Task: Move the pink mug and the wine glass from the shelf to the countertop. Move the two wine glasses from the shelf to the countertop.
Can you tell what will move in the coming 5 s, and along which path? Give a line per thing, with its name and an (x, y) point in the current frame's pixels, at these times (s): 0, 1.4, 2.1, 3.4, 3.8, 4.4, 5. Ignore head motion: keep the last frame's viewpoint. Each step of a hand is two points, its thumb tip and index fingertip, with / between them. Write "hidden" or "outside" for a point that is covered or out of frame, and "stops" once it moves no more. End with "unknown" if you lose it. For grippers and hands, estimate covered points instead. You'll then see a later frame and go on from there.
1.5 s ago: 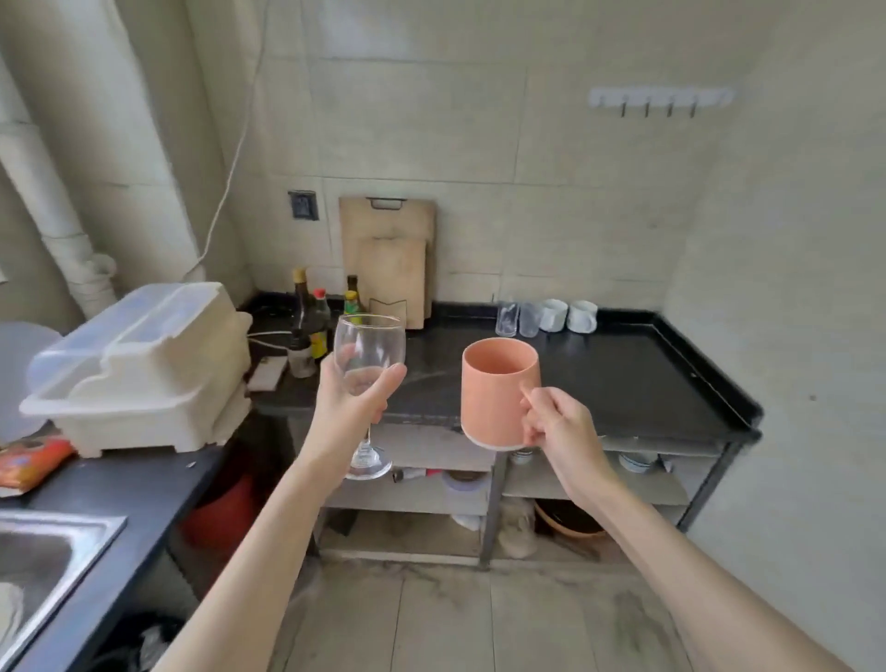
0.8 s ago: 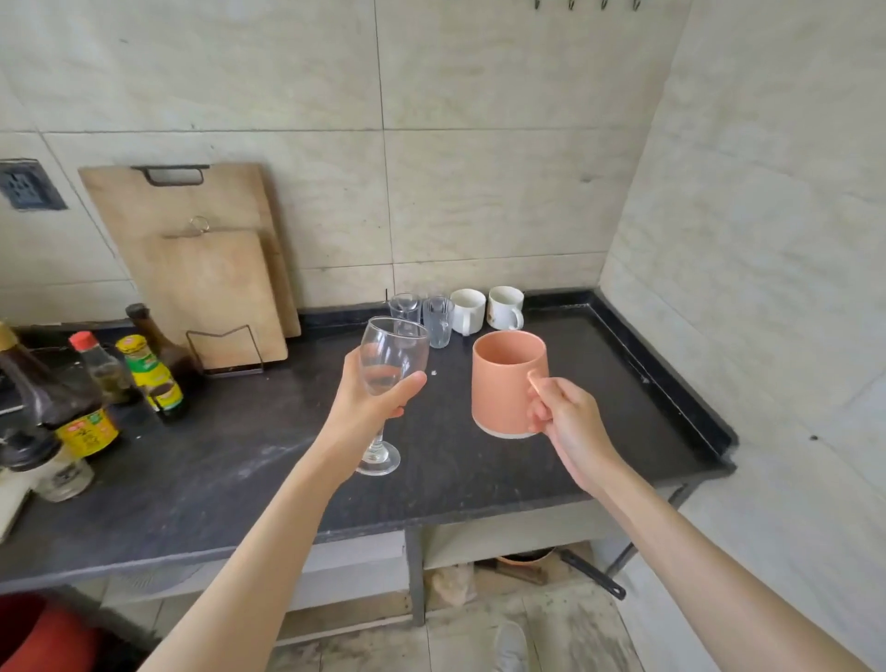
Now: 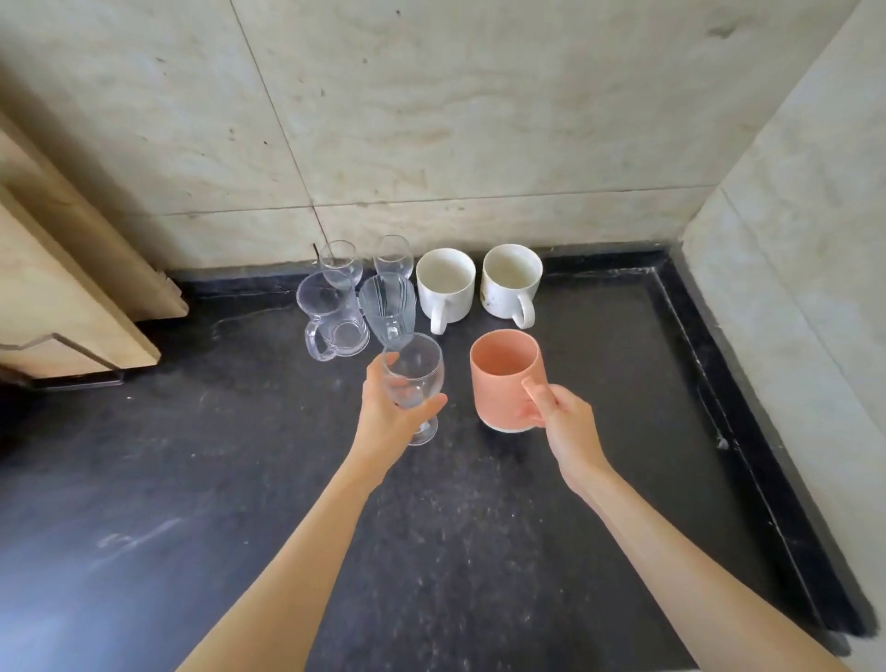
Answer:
pink mug: (507, 380) (489, 331) stops
large wine glass: (414, 384) (432, 329) stops
left hand: (445, 395)/(399, 351) (449, 377)/(407, 344) outside unknown
right hand: (527, 379)/(521, 400) (510, 354)/(524, 347) (184, 530)/(139, 313) unknown

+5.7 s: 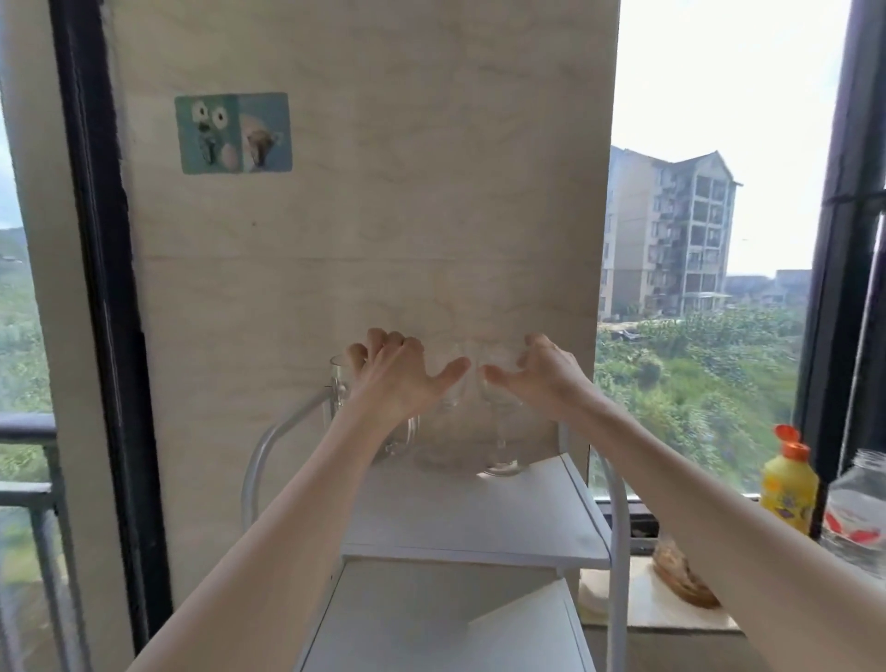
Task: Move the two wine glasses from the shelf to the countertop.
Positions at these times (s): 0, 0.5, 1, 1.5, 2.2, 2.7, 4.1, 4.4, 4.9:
small wine glass: (440, 399) (437, 352) outside hidden hidden hidden hidden hidden hidden
small wine glass: (504, 399) (516, 355) outside hidden hidden hidden hidden hidden hidden
left hand: (465, 355)/(415, 351) (457, 296)/(417, 294) (723, 509)/(689, 502) unknown
right hand: (479, 365)/(517, 349) (494, 316)/(532, 302) outside unknown

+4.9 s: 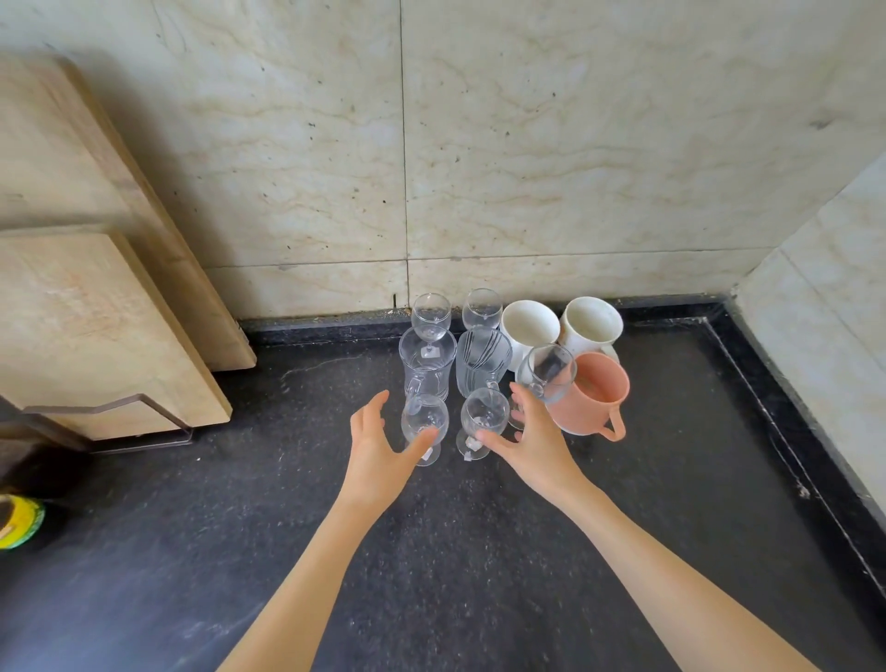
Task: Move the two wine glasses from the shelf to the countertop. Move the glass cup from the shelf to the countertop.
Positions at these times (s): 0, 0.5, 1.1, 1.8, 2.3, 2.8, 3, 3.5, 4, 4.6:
left hand: (434, 427)/(386, 385) (280, 336)/(211, 191) unknown
right hand: (468, 429)/(505, 377) (415, 333)/(452, 181) unknown

